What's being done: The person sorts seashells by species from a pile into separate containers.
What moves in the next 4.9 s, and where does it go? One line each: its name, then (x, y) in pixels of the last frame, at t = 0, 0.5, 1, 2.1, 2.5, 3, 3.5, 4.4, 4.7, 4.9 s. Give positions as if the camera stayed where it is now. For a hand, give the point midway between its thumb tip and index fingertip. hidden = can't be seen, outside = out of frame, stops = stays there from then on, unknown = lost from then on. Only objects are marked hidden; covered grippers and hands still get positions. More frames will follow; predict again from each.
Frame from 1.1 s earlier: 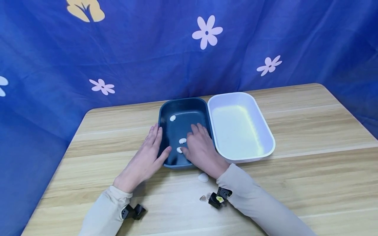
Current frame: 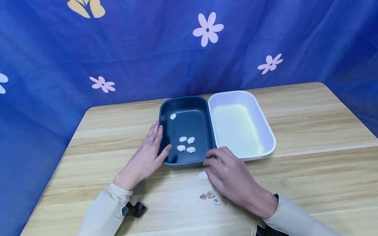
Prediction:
white ribbed seashell: (203, 176) (203, 176) (205, 183) (206, 186) (203, 188) (191, 145) (185, 137) (186, 130) hidden hidden
right hand: (195, 168) (196, 176) (197, 184) (196, 190) (192, 191) (181, 147) (175, 137) (179, 128) stops

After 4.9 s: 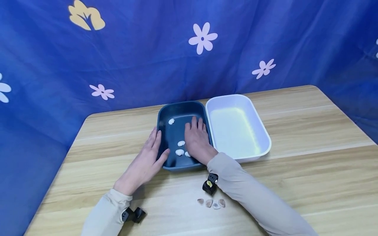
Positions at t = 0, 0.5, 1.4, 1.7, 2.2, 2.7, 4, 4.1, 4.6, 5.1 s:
small brown seashell: (222, 203) (222, 203) (222, 203) (222, 203) (222, 203) (222, 203) (224, 211) (224, 210) (227, 198) (225, 149)
right hand: (178, 134) (175, 131) (172, 135) (180, 141) (198, 175) (213, 204) (214, 214) (214, 213) (217, 201) (215, 152)

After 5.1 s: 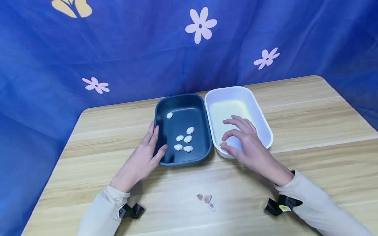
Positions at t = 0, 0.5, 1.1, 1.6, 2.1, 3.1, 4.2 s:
small brown seashell: (223, 144) (224, 134) (226, 129) (226, 129) (227, 134) stops
right hand: (213, 146) (214, 135) (217, 130) (217, 129) (219, 130) (203, 184) (196, 205)

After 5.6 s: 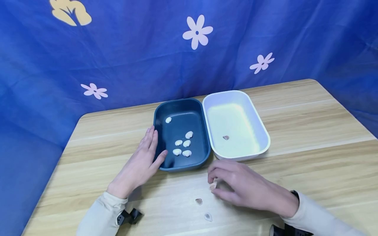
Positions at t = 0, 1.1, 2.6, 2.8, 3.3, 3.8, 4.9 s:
small tan seashell: (213, 186) (236, 132) hidden hidden (233, 135) stops
right hand: (202, 188) (226, 132) (212, 144) (209, 149) (201, 167) (194, 182) (187, 204)

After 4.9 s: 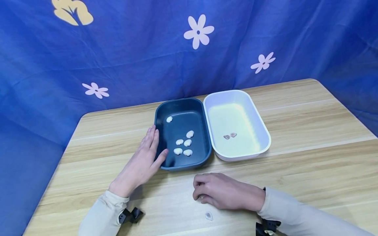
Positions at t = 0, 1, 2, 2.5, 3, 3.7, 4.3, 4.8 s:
small brown seashell: (200, 199) (200, 200) (201, 193) (208, 170) (223, 150) (231, 140) (234, 144) (234, 145)
right hand: (188, 203) (189, 204) (189, 196) (197, 171) (213, 151) (221, 141) (223, 140) (215, 149)

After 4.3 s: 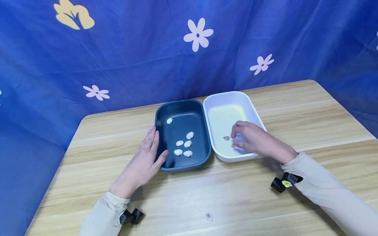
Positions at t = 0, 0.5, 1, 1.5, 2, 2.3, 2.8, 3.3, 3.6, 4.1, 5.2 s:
small gray-white seashell: (209, 216) (209, 216) (209, 216) (209, 216) (208, 215) (209, 216) (211, 214) (214, 194) (217, 179) (220, 154) (227, 131)
right hand: (223, 141) (215, 151) (199, 193) (197, 212) (197, 218) (197, 220) (200, 217) (203, 195) (206, 180) (210, 154) (217, 131)

